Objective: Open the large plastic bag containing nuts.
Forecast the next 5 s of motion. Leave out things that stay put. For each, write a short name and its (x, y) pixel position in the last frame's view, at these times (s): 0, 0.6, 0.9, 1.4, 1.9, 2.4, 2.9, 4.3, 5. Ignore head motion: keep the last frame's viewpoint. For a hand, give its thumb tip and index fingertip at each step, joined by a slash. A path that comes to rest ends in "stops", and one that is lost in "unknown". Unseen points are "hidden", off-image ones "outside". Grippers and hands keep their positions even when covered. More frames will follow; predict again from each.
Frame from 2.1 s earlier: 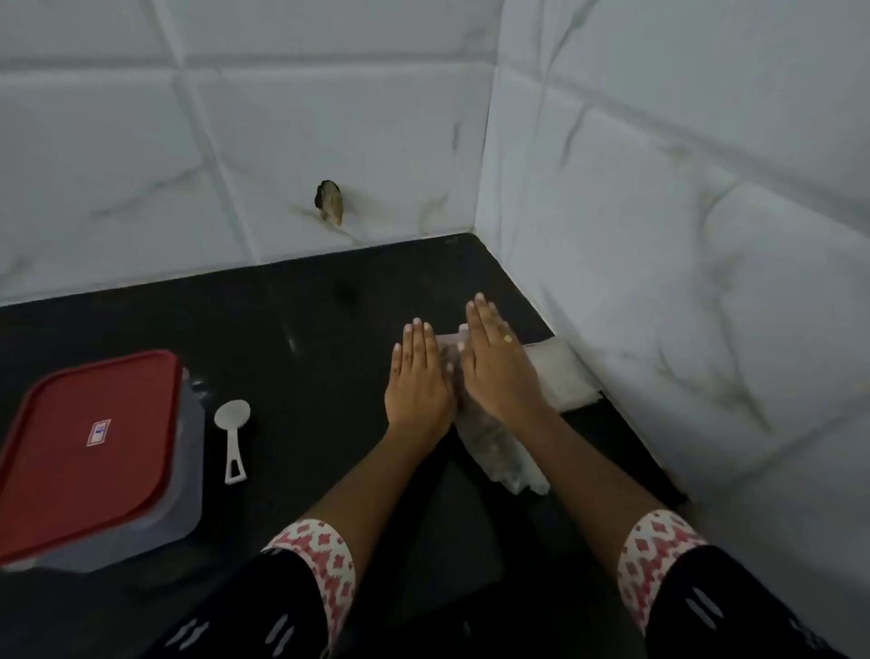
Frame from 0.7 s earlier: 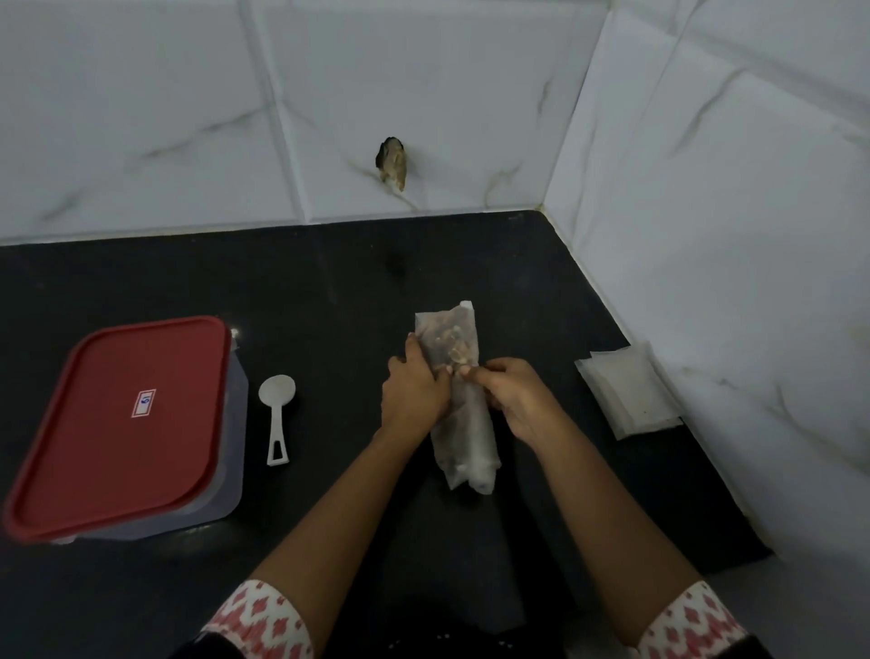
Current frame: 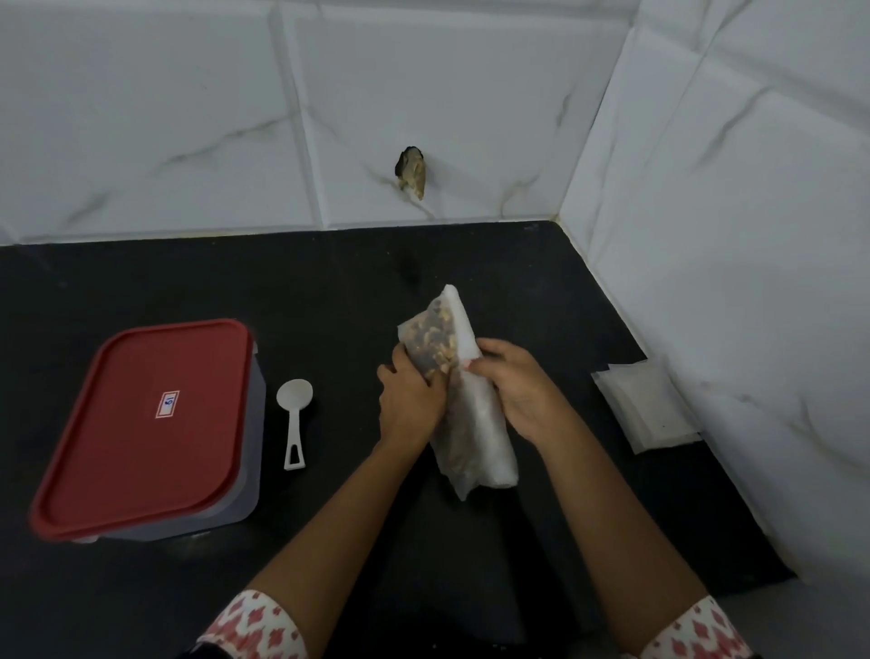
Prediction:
large zip bag of nuts: (462, 397) (468, 407) (468, 408) (478, 410) (476, 410) (482, 410) (474, 407) (479, 402) (479, 399)
left hand: (446, 361)/(401, 340) (487, 326)/(475, 341) (473, 345)/(472, 353) (481, 318)/(482, 327) (479, 341)/(473, 332) (474, 320)/(469, 327) (466, 329)/(460, 324) (450, 337)/(467, 350) (431, 365)/(457, 358)
right hand: (461, 367)/(458, 350) (481, 345)/(460, 340) (478, 344)/(465, 351) (474, 337)/(481, 321) (481, 344)/(471, 341) (479, 336)/(468, 324) (477, 336)/(472, 324) (498, 342)/(486, 349) (529, 359)/(509, 341)

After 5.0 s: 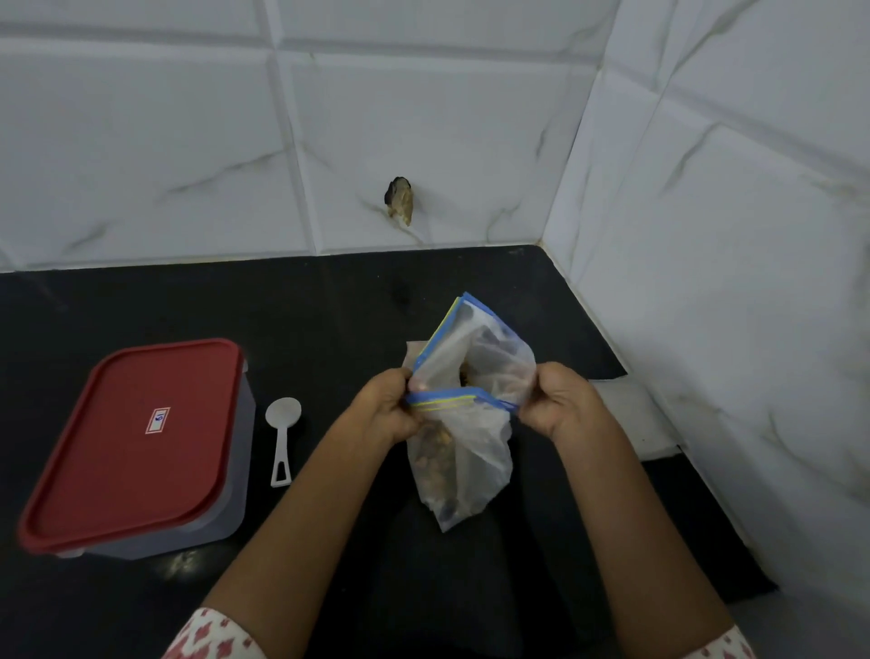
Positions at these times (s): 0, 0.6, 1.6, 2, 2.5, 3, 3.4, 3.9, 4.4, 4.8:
large zip bag of nuts: (462, 414) (454, 414) (459, 422) (462, 420) (461, 414) (475, 409) (474, 405) (467, 392) (461, 415) (465, 425)
left hand: (416, 382)/(441, 375) (411, 358)/(411, 373) (433, 354)/(445, 361) (407, 343)/(452, 373) (426, 343)/(465, 353) (456, 403)/(440, 430) (461, 400)/(458, 388) (435, 396)/(449, 386) (440, 386)/(435, 400) (421, 409)/(447, 403)
right hand: (510, 375)/(491, 358) (494, 374)/(485, 374) (452, 359)/(473, 320) (478, 353)/(470, 365) (484, 380)/(482, 385) (506, 394)/(498, 369) (510, 361)/(515, 373) (505, 421)/(490, 397) (480, 403)/(502, 400) (516, 435)/(502, 424)

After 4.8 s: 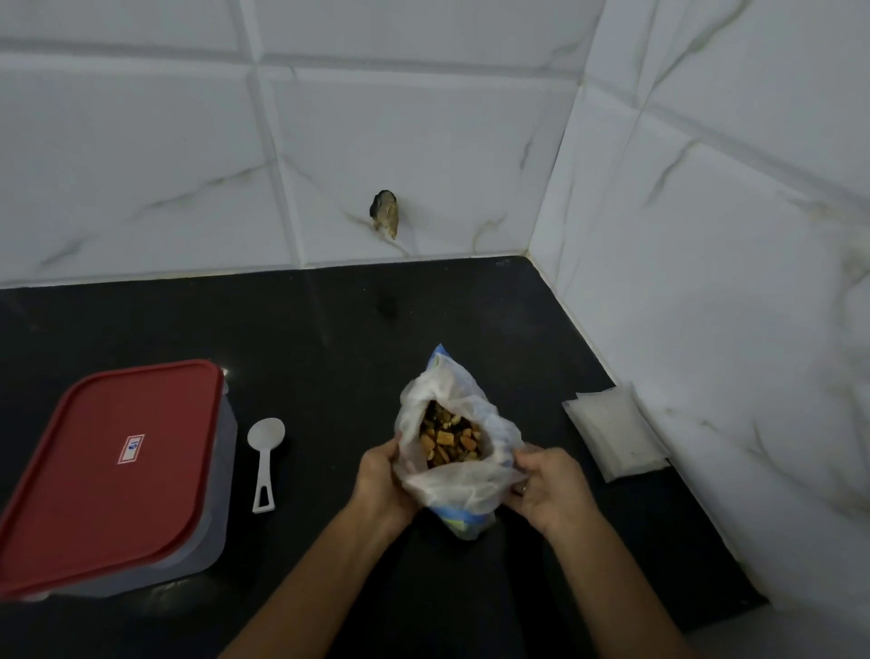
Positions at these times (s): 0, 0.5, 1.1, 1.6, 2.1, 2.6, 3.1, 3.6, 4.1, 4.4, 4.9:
large zip bag of nuts: (455, 446) (457, 463) (451, 454) (458, 435) (466, 443) (466, 421) (468, 441) (461, 444) (465, 442) (466, 434) (464, 423)
left hand: (410, 430)/(436, 423) (427, 370)/(423, 375) (430, 344)/(428, 369) (420, 371)/(436, 389) (439, 429)/(405, 426) (434, 437)/(445, 434) (416, 423)/(432, 433) (409, 394)/(415, 404) (438, 358)/(436, 370) (430, 350)/(438, 366) (449, 387)/(439, 349)
right hand: (507, 455)/(493, 444) (465, 381)/(457, 359) (484, 354)/(485, 355) (491, 404)/(477, 396) (479, 439)/(502, 449) (498, 470)/(487, 443) (526, 438)/(524, 434) (521, 418)/(507, 411) (487, 362)/(480, 365) (486, 367)/(475, 368) (497, 411)/(496, 385)

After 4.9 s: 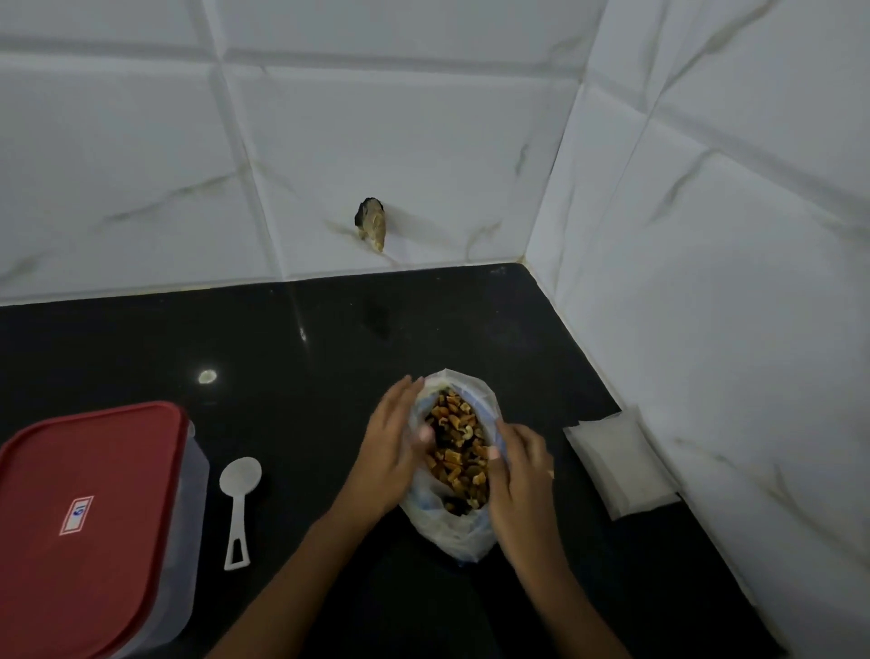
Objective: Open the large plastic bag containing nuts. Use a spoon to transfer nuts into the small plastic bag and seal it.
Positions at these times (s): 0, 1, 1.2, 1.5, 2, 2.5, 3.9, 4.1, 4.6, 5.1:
large zip bag of nuts: (455, 462) (527, 487) (532, 486) (553, 494) (526, 487) stops
white plastic measuring spoon: (238, 504) (238, 504) (238, 504) (238, 504) (238, 504) (238, 504) (238, 504) (237, 493) (324, 444) (422, 390)
small clear zip bag: (624, 463) (624, 463) (624, 463) (624, 463) (617, 457) (629, 440) (370, 476) (370, 484) (370, 484) (377, 479)
left hand: (439, 425)/(428, 376) (569, 560)/(477, 417) (573, 562)/(481, 420) (569, 476)/(525, 403) (602, 436)/(574, 422) (605, 419)/(587, 386) (295, 496)/(238, 455) (281, 503)/(221, 471) (324, 465)/(299, 424) (366, 437)/(367, 426)
right hand: (492, 444)/(490, 413) (575, 457)/(554, 435) (573, 459)/(561, 432) (633, 473)/(641, 444) (663, 470)/(648, 433) (674, 442)/(664, 409) (306, 473)/(300, 451) (269, 479)/(255, 489) (312, 460)/(310, 429) (405, 392)/(405, 399)

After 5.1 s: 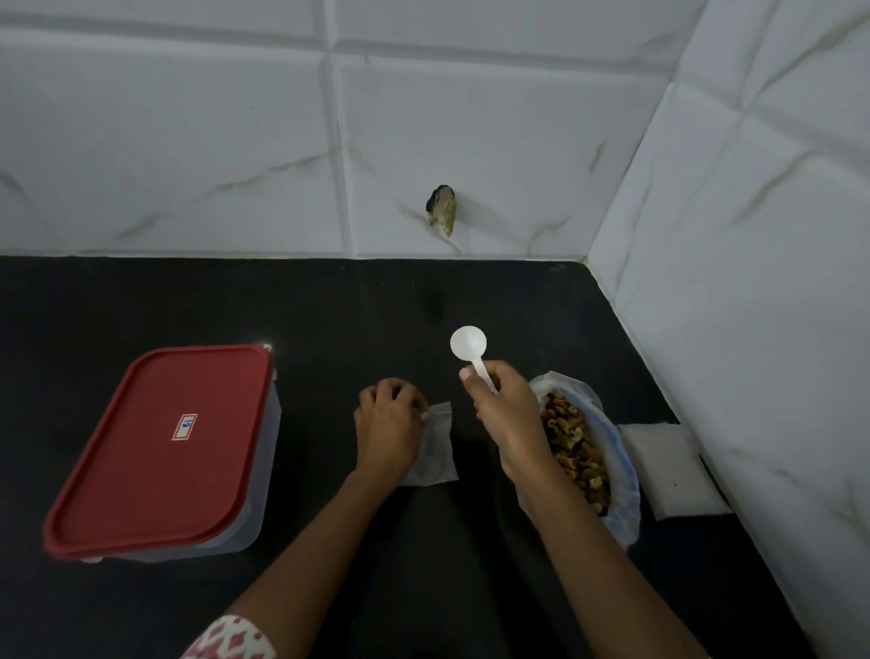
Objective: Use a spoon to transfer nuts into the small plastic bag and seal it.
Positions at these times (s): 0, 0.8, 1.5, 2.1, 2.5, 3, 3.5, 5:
white plastic measuring spoon: (480, 367) (539, 377) (564, 402) (605, 438) (589, 433) (582, 442) (590, 445) (582, 420)
small clear zip bag: (428, 444) (492, 435) (512, 436) (519, 445) (523, 444) (520, 448) (525, 447) (551, 421)
left hand: (420, 406)/(421, 397) (526, 469)/(502, 416) (533, 453)/(525, 404) (539, 468)/(521, 411) (541, 463)/(523, 413) (539, 465)/(519, 416) (545, 465)/(523, 411) (581, 444)/(563, 388)
right hand: (464, 365)/(463, 372) (522, 408)/(526, 411) (515, 425)/(521, 414) (601, 481)/(610, 462) (586, 462)/(595, 444) (588, 440)/(585, 437) (596, 439)/(589, 438) (600, 425)/(581, 407)

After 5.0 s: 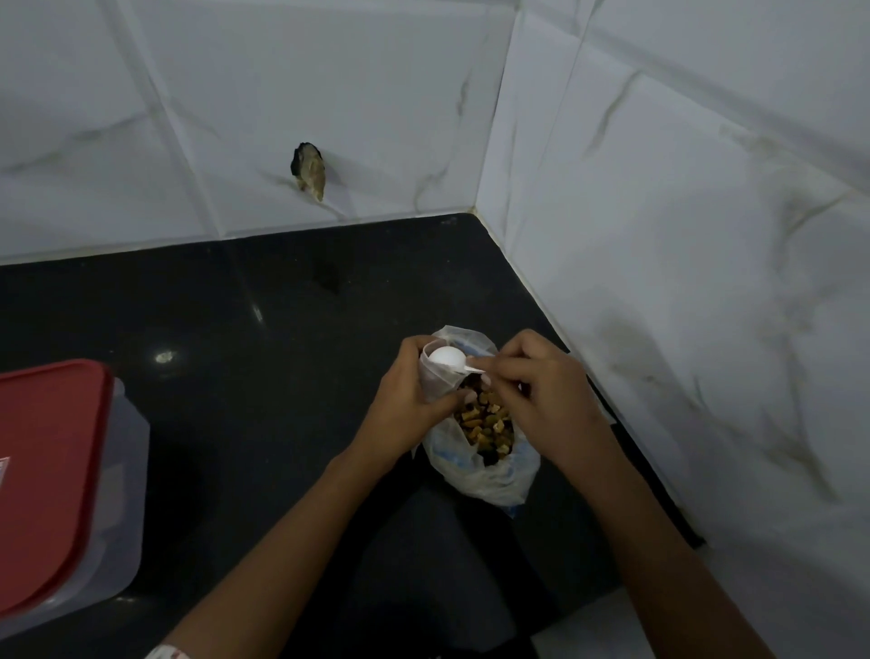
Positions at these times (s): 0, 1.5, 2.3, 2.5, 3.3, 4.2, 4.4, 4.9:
white plastic measuring spoon: (469, 368) (499, 395) (487, 401) (476, 403) (509, 370) (480, 365) (499, 380) (486, 393)
small clear zip bag: (439, 376) (417, 404) (418, 408) (419, 407) (444, 384) (433, 382) (429, 388) (418, 404)
left hand: (474, 392)/(449, 341) (446, 407)/(414, 375) (446, 414)/(415, 376) (446, 412)/(413, 377) (470, 403)/(445, 345) (465, 395)/(438, 349) (455, 401)/(429, 357) (440, 415)/(410, 373)
right hand: (483, 370)/(465, 356) (498, 420)/(497, 406) (498, 400)/(491, 386) (489, 401)/(480, 384) (526, 378)/(510, 365) (499, 366)/(481, 349) (512, 380)/(501, 364) (481, 420)/(481, 393)

